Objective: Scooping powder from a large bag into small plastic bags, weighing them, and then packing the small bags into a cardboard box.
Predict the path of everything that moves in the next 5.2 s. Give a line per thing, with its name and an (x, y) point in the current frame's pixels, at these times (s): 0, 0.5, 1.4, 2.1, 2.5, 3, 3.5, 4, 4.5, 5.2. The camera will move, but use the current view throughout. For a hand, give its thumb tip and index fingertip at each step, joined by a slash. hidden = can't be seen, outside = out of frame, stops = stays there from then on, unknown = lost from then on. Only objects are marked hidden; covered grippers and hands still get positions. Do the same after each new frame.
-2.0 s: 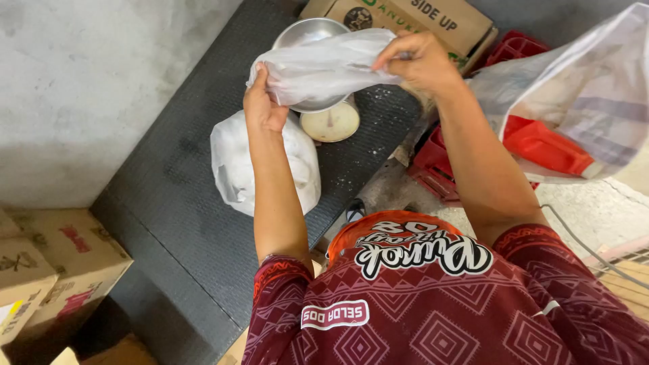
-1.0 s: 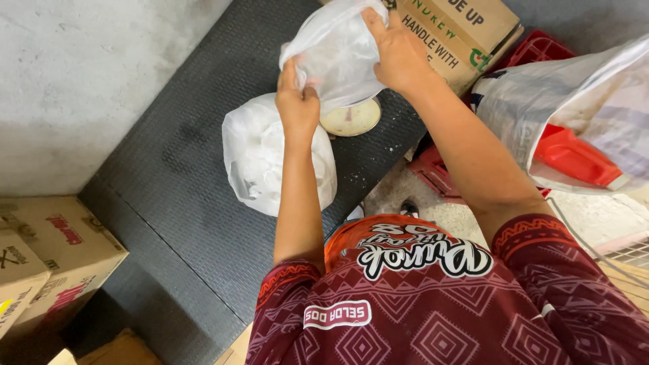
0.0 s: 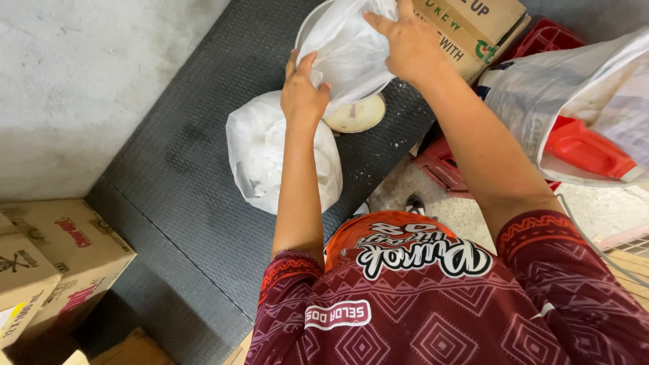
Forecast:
large white sack of powder: (573, 112) (573, 112) (573, 112) (594, 103) (574, 102) (611, 110) (598, 119) (579, 114) (607, 117) (625, 113)
red plastic scoop: (588, 150) (588, 150) (588, 150) (588, 150) (588, 150) (588, 150) (560, 121) (587, 111) (560, 112) (567, 113)
left hand: (325, 86)/(312, 53) (333, 74)/(318, 44) (531, 110)/(545, 68) (553, 109)/(557, 71) (548, 103)/(537, 99) (545, 83)/(537, 81) (538, 88)/(531, 85) (545, 77)/(538, 77) (549, 89)/(541, 84) (548, 93)/(537, 89)
right hand: (399, 55)/(367, 14) (347, 87)/(353, 86) (575, 124)/(592, 99) outside (635, 91)/(640, 91) outside (539, 139)/(549, 121) (621, 121)/(633, 114) (574, 125)/(595, 116) (596, 116)/(605, 108)

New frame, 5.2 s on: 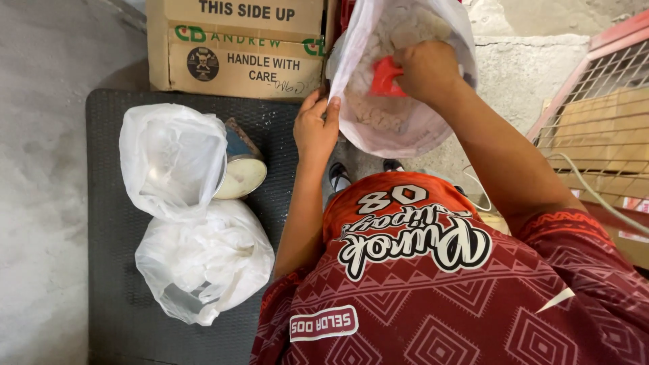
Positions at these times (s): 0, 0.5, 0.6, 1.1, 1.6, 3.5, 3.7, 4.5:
large white sack of powder: (402, 76) (393, 76) (391, 75) (359, 84) stops
red plastic scoop: (388, 78) (368, 82) (362, 84) (371, 105) (325, 140) hidden (178, 149) (361, 87)
left hand: (337, 99)/(332, 96) (332, 100)/(328, 95) (332, 100)/(327, 95) (314, 113)/(306, 99) (244, 166)/(234, 151) (141, 205)/(81, 211) (164, 191)/(107, 189) (310, 126)/(302, 107)
right hand: (398, 79)/(399, 67) (380, 90)/(384, 76) (372, 92)/(378, 81) (390, 111)/(397, 96) (357, 133)/(367, 120) unknown

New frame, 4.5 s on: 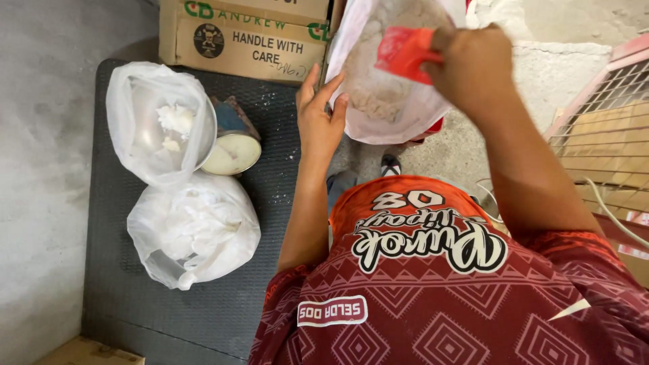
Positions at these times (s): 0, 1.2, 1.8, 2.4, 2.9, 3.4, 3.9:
large white sack of powder: (390, 69) (407, 66) (409, 62) (406, 66) (407, 68) (406, 68) (374, 44)
red plastic scoop: (408, 54) (399, 61) (388, 78) (398, 55) (380, 84) (374, 89) (395, 99)
left hand: (346, 96)/(341, 75) (353, 98)/(350, 78) (351, 101)/(346, 78) (350, 105)/(342, 80) (351, 105)/(342, 80) (350, 103)/(345, 84) (329, 105)/(316, 81)
right hand: (425, 67)/(441, 55) (419, 62)/(419, 67) (408, 85)/(411, 79) (420, 55)/(416, 63) (406, 87)/(403, 86) (388, 97)/(393, 89) (420, 109)/(432, 104)

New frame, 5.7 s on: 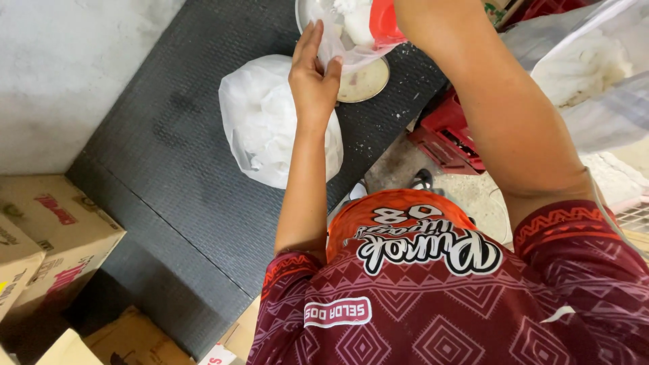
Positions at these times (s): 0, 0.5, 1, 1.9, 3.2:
large white sack of powder: (583, 73) (583, 73) (583, 73) (583, 73) (604, 90)
red plastic scoop: hidden hidden (561, 61) (606, 78) (627, 89)
left hand: (336, 61)/(319, 21) (328, 60)/(299, 28) (428, 90)/(414, 59) (576, 94)/(591, 59) (606, 68)/(605, 58)

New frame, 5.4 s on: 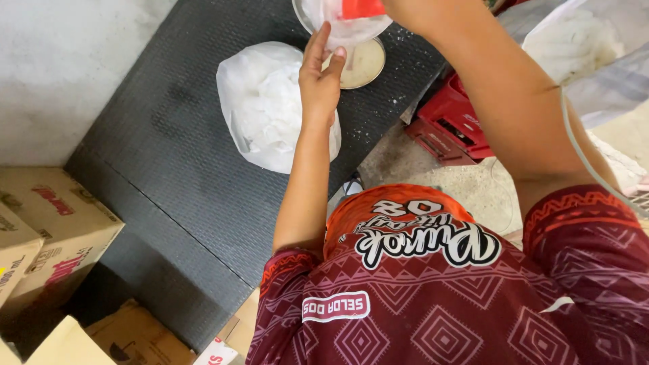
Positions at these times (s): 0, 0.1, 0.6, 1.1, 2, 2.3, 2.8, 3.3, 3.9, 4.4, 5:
red plastic scoop: hidden hidden hidden hidden (581, 86) (580, 90) (582, 95) (569, 89) (600, 85) (576, 86) (569, 91)
left hand: (344, 51)/(329, 24) (343, 48)/(329, 21) (347, 49)/(328, 20) (427, 46)/(416, 12) (543, 95)/(547, 62) (548, 93)/(552, 56) (558, 96)/(561, 58) (564, 96)/(567, 58) (558, 99)/(557, 62) (557, 104)/(557, 65) (558, 105)/(559, 66)

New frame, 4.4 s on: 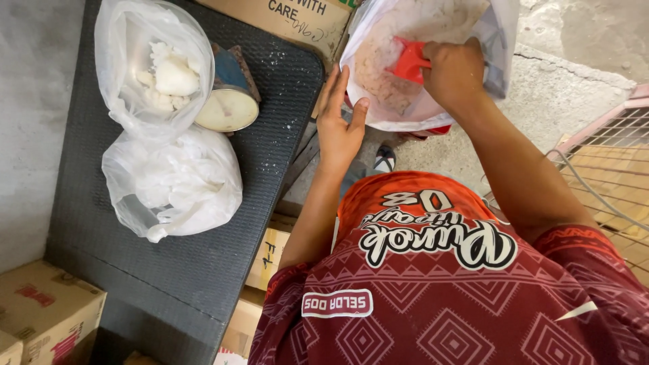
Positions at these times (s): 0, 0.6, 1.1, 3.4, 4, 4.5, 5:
red plastic scoop: (410, 61) (401, 69) (401, 66) (248, 52) (331, 79) (359, 76) (319, 112)
left hand: (365, 101)/(344, 69) (366, 102)/(345, 70) (351, 113)/(328, 83) (121, 132)/(84, 119) (271, 142)/(250, 117) (332, 138)/(308, 114) (278, 175)/(247, 157)
right hand: (424, 69)/(427, 60) (417, 79)/(419, 70) (424, 75)/(433, 66) (266, 42)/(267, 39) (351, 69)/(361, 71) (389, 74)/(393, 59) (290, 131)/(282, 113)

